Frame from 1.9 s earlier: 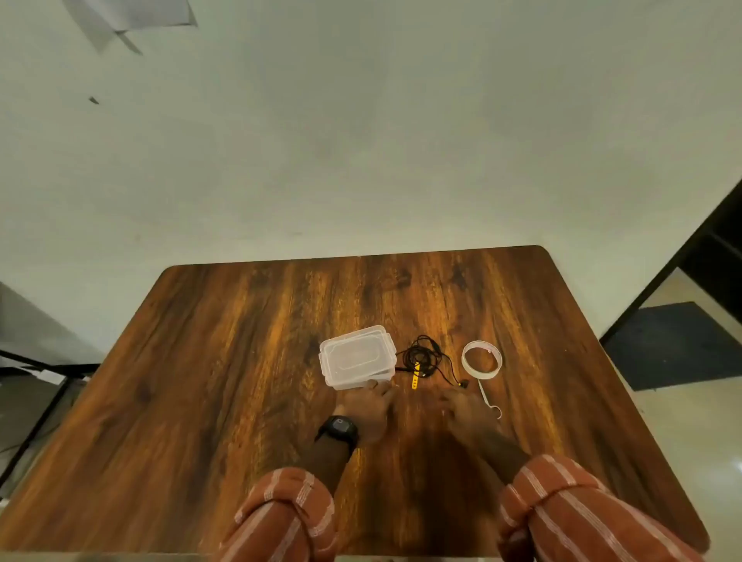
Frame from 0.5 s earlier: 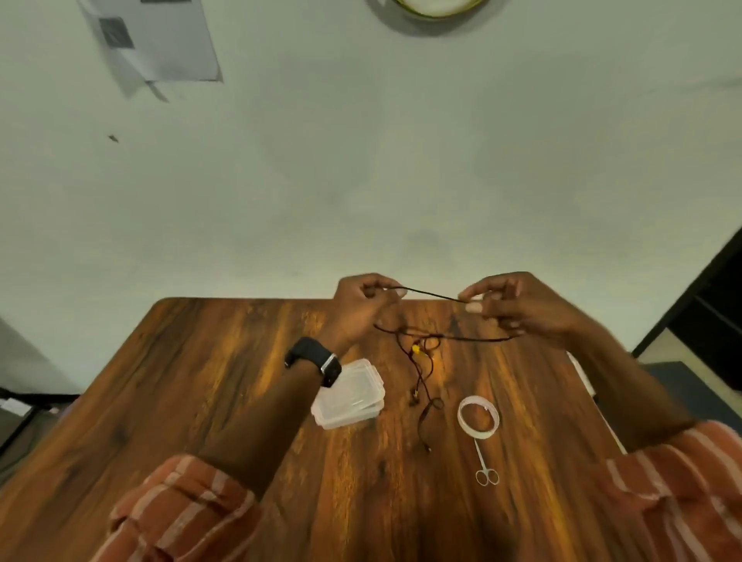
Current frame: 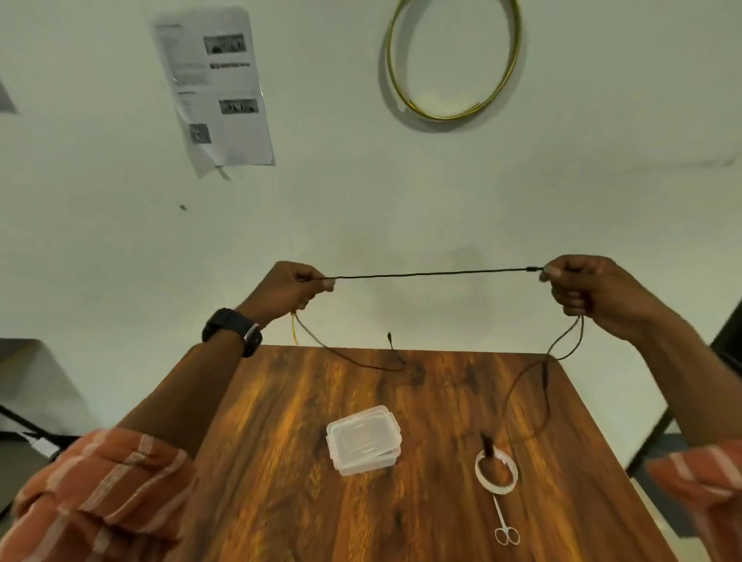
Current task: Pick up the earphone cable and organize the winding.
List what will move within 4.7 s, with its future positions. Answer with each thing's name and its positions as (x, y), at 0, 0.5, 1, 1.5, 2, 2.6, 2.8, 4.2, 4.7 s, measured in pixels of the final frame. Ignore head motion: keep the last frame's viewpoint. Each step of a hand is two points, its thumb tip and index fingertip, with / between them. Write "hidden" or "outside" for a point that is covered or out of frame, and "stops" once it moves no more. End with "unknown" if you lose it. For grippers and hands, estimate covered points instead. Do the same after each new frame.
black earphone cable with yellow tie: (429, 273) (421, 270) (393, 317) (365, 363) (311, 337) (377, 306) (382, 296) (444, 258) (420, 245)
left hand: (330, 285)/(329, 290) (242, 297)/(253, 299) (224, 246)/(245, 251) (324, 143)/(340, 165) (263, 147)/(281, 157) (319, 289)/(315, 309) (377, 277)/(373, 285) (401, 278)/(406, 298) (323, 222)/(330, 241)
right hand: (549, 274)/(545, 285) (668, 219)/(673, 232) (569, 295)/(576, 297) (364, 373)/(381, 304) (281, 362)/(329, 307) (393, 297)/(376, 289) (398, 286)/(385, 278) (456, 255)/(445, 263) (533, 247)/(521, 235)

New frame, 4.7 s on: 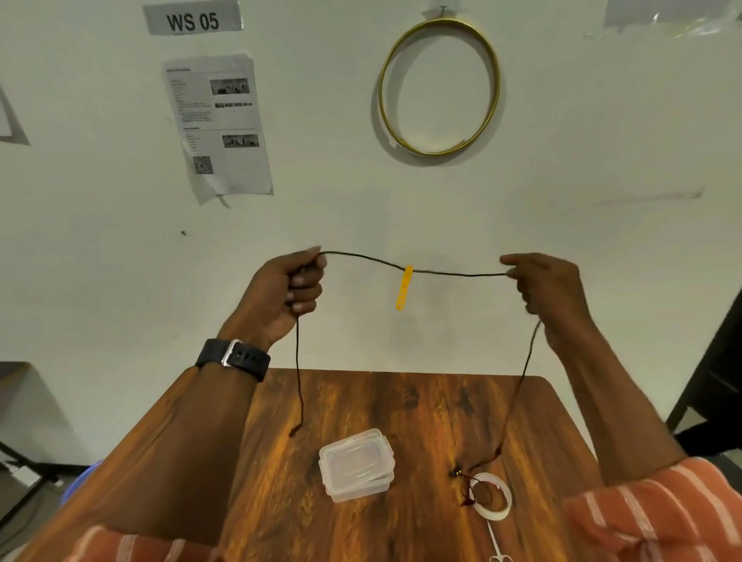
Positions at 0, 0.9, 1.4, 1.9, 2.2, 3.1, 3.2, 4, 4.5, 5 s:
black earphone cable with yellow tie: (409, 271) (464, 184) (375, 319) (472, 318) (388, 300) (337, 324) (314, 293) (321, 391) (367, 328) (379, 383)
left hand: (318, 250)/(324, 268) (301, 370)/(317, 385) (231, 217)/(273, 192) (354, 336)/(362, 303) (355, 298)/(413, 291) (298, 249)/(324, 237) (293, 238)/(286, 218) (317, 332)/(342, 349) (334, 302)/(392, 294) (384, 361)/(407, 377)
right hand: (514, 274)/(503, 263) (471, 171)/(466, 193) (418, 348)/(409, 365) (489, 295)/(478, 323) (408, 295)/(398, 314) (373, 419)/(359, 413) (382, 444)/(373, 449) (400, 441)/(427, 479) (421, 331)/(415, 353) (465, 324)/(452, 337)

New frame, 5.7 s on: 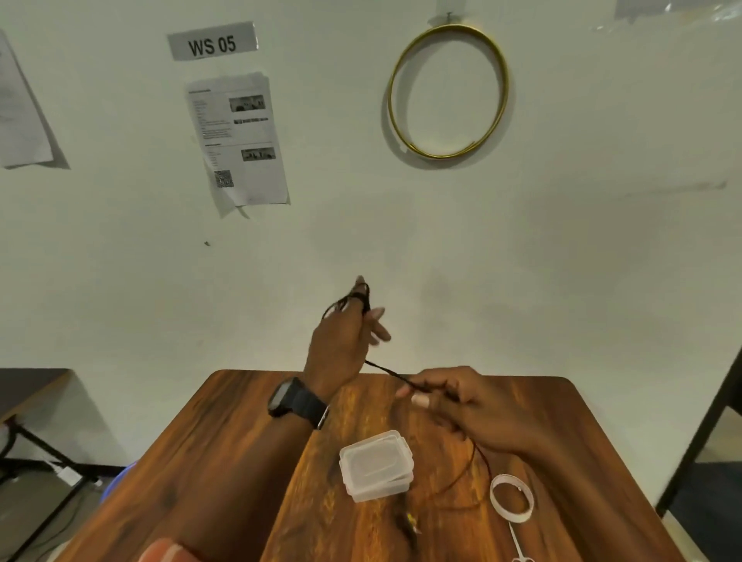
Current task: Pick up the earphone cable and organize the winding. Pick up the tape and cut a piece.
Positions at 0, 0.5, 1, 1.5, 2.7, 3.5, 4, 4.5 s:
black earphone cable with yellow tie: (359, 319) (363, 347) (399, 432) (399, 452) outside outside outside outside
roll of white tape: (511, 498) (511, 498) (511, 498) (511, 498) (511, 498) (511, 498) (503, 493) (469, 489)
left hand: (377, 308)/(378, 308) (345, 308)/(395, 303) (401, 398)/(432, 440) (394, 408)/(408, 441) outside/(405, 561) (410, 561)/(404, 554) (391, 495)/(392, 485) (398, 487)/(399, 474)
right hand: (419, 386)/(402, 389) (402, 397)/(395, 405) (420, 392)/(415, 408) (399, 421)/(392, 451) outside/(427, 561) (477, 527)/(484, 517) (478, 505)/(474, 503) (460, 504)/(459, 482)

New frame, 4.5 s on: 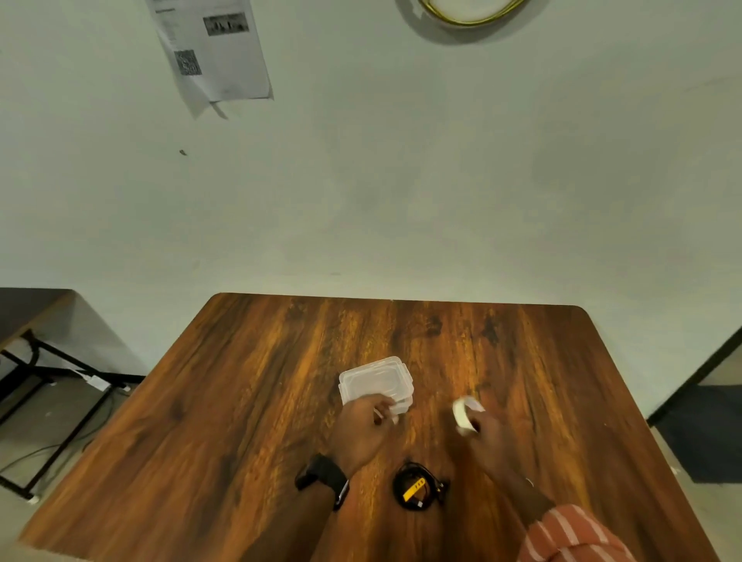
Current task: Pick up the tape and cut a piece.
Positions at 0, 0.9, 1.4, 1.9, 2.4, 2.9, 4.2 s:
roll of white tape: (468, 415) (431, 318) (432, 309) (434, 306) (436, 313) (435, 312) (449, 358)
left hand: (396, 416)/(397, 403) (421, 329)/(421, 307) (418, 319)/(413, 292) (414, 318)/(416, 302) (417, 324)/(421, 315) (416, 322)/(415, 309) (393, 334)/(402, 326)
right hand: (458, 429)/(459, 408) (435, 349)/(432, 314) (420, 337)/(437, 286) (412, 336)/(444, 276) (413, 345)/(457, 276) (411, 342)/(473, 267) (424, 368)/(426, 338)

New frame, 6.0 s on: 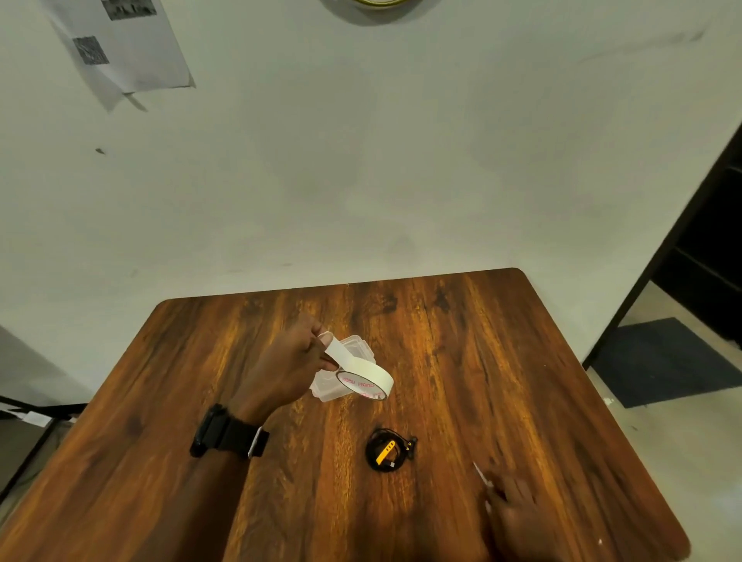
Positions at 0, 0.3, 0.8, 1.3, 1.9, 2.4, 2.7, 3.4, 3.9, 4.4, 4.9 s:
roll of white tape: (364, 378) (381, 383) (377, 373) (359, 351) (351, 331) (353, 309) (365, 331) (384, 392) (385, 372) (433, 364) (442, 382)
small silver scissors: (485, 479) (487, 461) (492, 421) (402, 312) (379, 293) (373, 271) (401, 320) (434, 409) (430, 397) stops
piece of white tape: hidden hidden hidden hidden hidden (340, 259) (360, 286) (376, 373) (369, 339) (364, 335) (372, 362)
left hand: (326, 334)/(328, 341) (343, 336)/(345, 342) (353, 315)/(355, 321) (345, 278)/(345, 286) (341, 254)/(340, 264) (339, 238)/(338, 248) (355, 285)/(357, 288) (370, 371)/(374, 371) (358, 331)/(360, 336) (351, 338)/(352, 337) (369, 355)/(371, 353)

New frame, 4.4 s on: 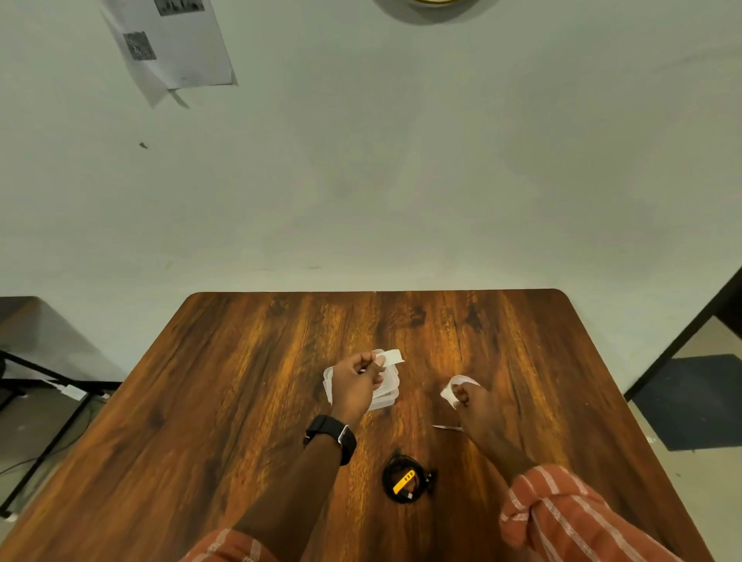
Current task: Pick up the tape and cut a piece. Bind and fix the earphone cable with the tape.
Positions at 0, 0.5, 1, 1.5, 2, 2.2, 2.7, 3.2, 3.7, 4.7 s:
black earphone cable with yellow tie: (406, 480) (406, 480) (406, 480) (407, 477) (403, 473) (399, 466) (396, 447) (410, 445) (410, 450) (383, 453)
roll of white tape: (461, 392) (471, 413) stops
piece of white tape: (391, 357) (398, 390) (457, 448) (461, 494) (441, 484) (427, 473) (409, 459) (408, 443) (407, 432) (385, 424)
left hand: (377, 359)/(378, 358) (395, 381)/(398, 381) (385, 468)/(384, 472) (393, 471)/(387, 466) (394, 466)/(394, 464) (402, 462)/(401, 455) (399, 434)/(408, 429) (400, 437)/(408, 425) (401, 431)/(408, 423) (379, 421)/(381, 421)
right hand: (453, 405)/(449, 394) (413, 381)/(405, 396) (459, 449)/(462, 450) (468, 500)/(468, 502) (449, 490)/(447, 488) (434, 474)/(432, 474) (411, 457)/(416, 458) (411, 441)/(409, 439) (415, 446)/(420, 426) (397, 433)/(396, 425)

